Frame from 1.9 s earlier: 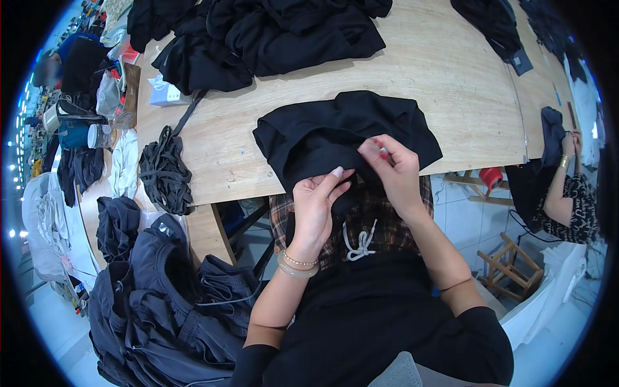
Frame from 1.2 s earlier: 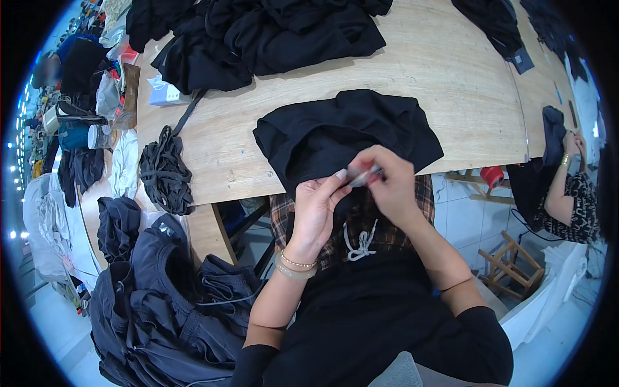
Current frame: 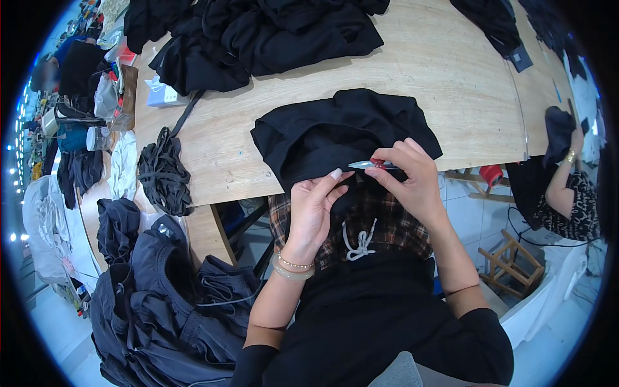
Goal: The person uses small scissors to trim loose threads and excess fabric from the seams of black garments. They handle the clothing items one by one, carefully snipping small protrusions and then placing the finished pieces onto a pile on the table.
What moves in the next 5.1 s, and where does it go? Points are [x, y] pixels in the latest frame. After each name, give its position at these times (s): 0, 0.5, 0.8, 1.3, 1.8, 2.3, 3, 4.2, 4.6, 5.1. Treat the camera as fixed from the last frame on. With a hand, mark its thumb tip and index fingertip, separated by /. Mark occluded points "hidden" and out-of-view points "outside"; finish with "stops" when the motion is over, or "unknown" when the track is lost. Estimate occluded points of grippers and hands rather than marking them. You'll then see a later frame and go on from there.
red-handled thread snips: [372, 164] [371, 164] [368, 165] [394, 142] [337, 237] [381, 162] [354, 167] [383, 152] [375, 151] [407, 113]
left hand: [335, 172]/[343, 167] [338, 171]/[341, 162] [338, 171]/[341, 162] [310, 165]/[321, 160] [304, 159]/[329, 155] [314, 162]/[324, 161] [320, 158]/[334, 163] stops
right hand: [372, 172]/[381, 158] [370, 171]/[378, 156] [367, 172]/[376, 156] [374, 146]/[377, 147] [353, 222]/[329, 212] [366, 168]/[353, 148] [347, 157]/[348, 147] [378, 166]/[391, 147] [371, 163]/[383, 141] [387, 119]/[394, 114]

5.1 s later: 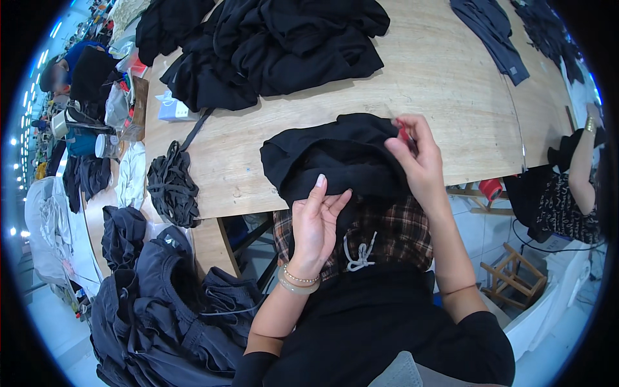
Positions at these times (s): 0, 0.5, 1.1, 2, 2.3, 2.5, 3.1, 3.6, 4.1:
red-handled thread snips: [403, 134] [369, 170] [365, 171] [379, 179] [370, 180] [357, 173] [360, 175] [361, 176] [435, 155]
left hand: [318, 178]/[337, 178] [317, 175]/[334, 173] [315, 177]/[336, 174] [311, 173]/[336, 174] [312, 175]/[332, 174] [302, 173]/[320, 169] unknown
right hand: [384, 140]/[391, 135] [366, 181]/[377, 163] [365, 180]/[373, 162] [378, 190]/[384, 167] [369, 190]/[376, 170] [359, 182]/[367, 162] [363, 183]/[370, 162] [360, 186]/[368, 166] [411, 144]/[424, 157]

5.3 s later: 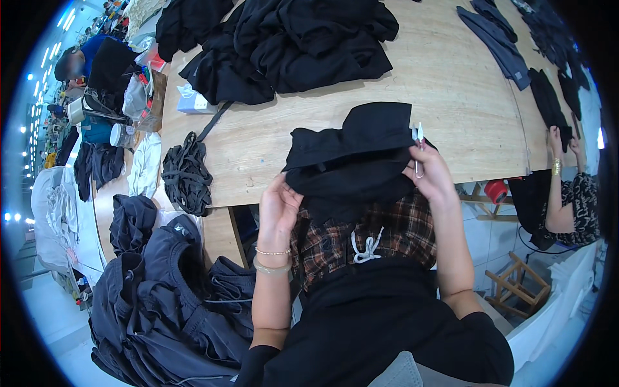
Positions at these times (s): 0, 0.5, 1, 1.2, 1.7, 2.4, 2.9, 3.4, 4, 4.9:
red-handled thread snips: [419, 145] [420, 130] [355, 151] [358, 148] [374, 173] [366, 175] [363, 175] [367, 172] [358, 169] [364, 167]
left hand: [282, 170]/[290, 167] [282, 181]/[278, 175] [335, 190]/[336, 182] [332, 180]/[335, 180] [335, 180]/[335, 178] [335, 178]/[338, 178] [334, 178]/[337, 178] [330, 177]/[332, 181] [322, 175]/[331, 172] [324, 182]/[328, 178]
right hand: [408, 147]/[405, 140] [410, 133]/[409, 133] [359, 159]/[355, 154] [357, 157]/[357, 148] [357, 166]/[364, 168] [364, 184]/[374, 169] [361, 184]/[371, 168] [363, 181]/[373, 168] [355, 179]/[366, 162] [363, 168]/[375, 155]

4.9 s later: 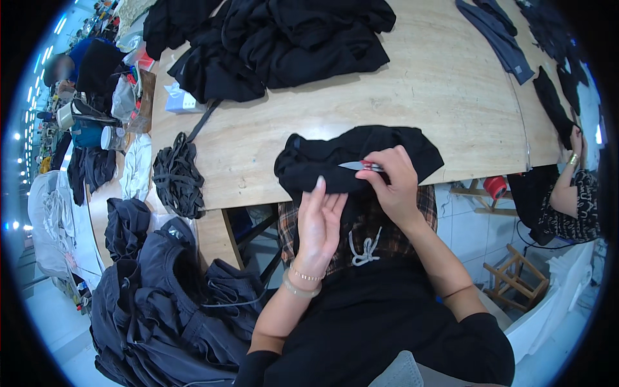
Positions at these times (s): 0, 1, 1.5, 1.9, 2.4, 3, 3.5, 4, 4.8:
red-handled thread snips: [363, 166] [402, 124] [393, 126] [395, 134] [379, 117] [360, 155] [359, 153] [418, 136] [408, 121]
left hand: [321, 183]/[325, 178] [286, 123]/[287, 125] [310, 132]/[312, 125] [329, 149]/[333, 139] [334, 150]/[338, 143] [336, 150]/[336, 142] [334, 149]/[335, 139] [244, 160]/[251, 158] [305, 153]/[298, 152]
right hand: [363, 168]/[375, 154] [394, 135]/[389, 140] [383, 133]/[378, 137] [385, 136]/[386, 134] [382, 125]/[389, 121] [354, 156]/[370, 156] [353, 153]/[369, 154] [398, 146]/[410, 129] [395, 121]/[401, 132]

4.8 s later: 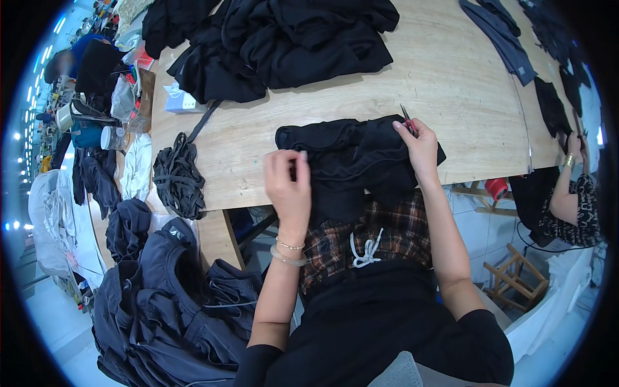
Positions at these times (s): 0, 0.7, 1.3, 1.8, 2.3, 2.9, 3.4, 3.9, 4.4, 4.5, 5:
black shorts: [356, 163] [353, 161] [360, 166] [364, 159] [215, 110] [299, 124] [307, 124] [318, 125] stops
red-handled thread snips: [409, 122] [419, 132] [419, 132] [436, 111] outside [406, 121] [399, 135] [413, 136] [420, 132] [418, 134] [425, 131]
left hand: [305, 156]/[298, 155] [296, 151]/[298, 152] [312, 159]/[309, 156] [295, 149]/[283, 147] [115, 276]/[103, 285] [327, 183]/[324, 168] [362, 178]/[343, 145] [332, 194]/[320, 164] [327, 191]/[327, 182] [327, 189]/[326, 182] [254, 195]/[250, 192]
right hand: [397, 122]/[402, 133] [407, 136]/[406, 144] [407, 141]/[412, 142] [425, 124]/[434, 125] outside [392, 127]/[391, 130] [382, 147]/[388, 146] [403, 141]/[403, 142] [407, 136]/[403, 137] [403, 137]/[401, 138] [411, 132]/[411, 134]

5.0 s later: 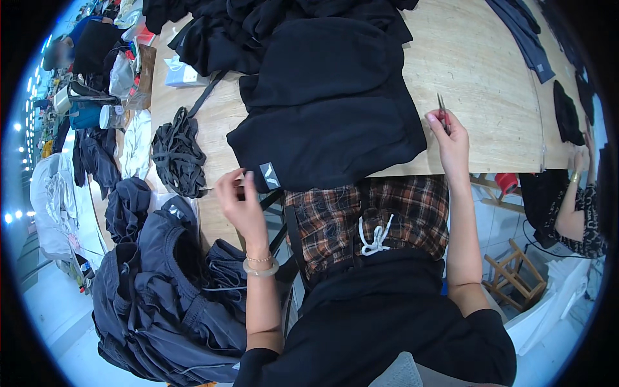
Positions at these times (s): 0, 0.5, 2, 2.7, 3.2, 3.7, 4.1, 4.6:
black shorts: [326, 104] [325, 104] [327, 107] [325, 107] [349, 139] [356, 140] [355, 140] [353, 144]
red-handled thread snips: [443, 115] [377, 150] [454, 125] [424, 130] [453, 80] [448, 90] [442, 88] [440, 88]
left hand: [257, 173]/[253, 170] [333, 167]/[331, 161] [243, 181]/[251, 180] [265, 195]/[262, 197] [207, 159]/[211, 162] [228, 148]/[231, 151] [234, 151]/[241, 153] [250, 159]/[254, 149]
right hand: [429, 115]/[427, 117] [377, 157]/[384, 146] [436, 119]/[439, 126] [416, 134]/[419, 136] [436, 83]/[436, 89] [428, 88]/[429, 93] [426, 86]/[427, 92] [435, 84]/[435, 79]

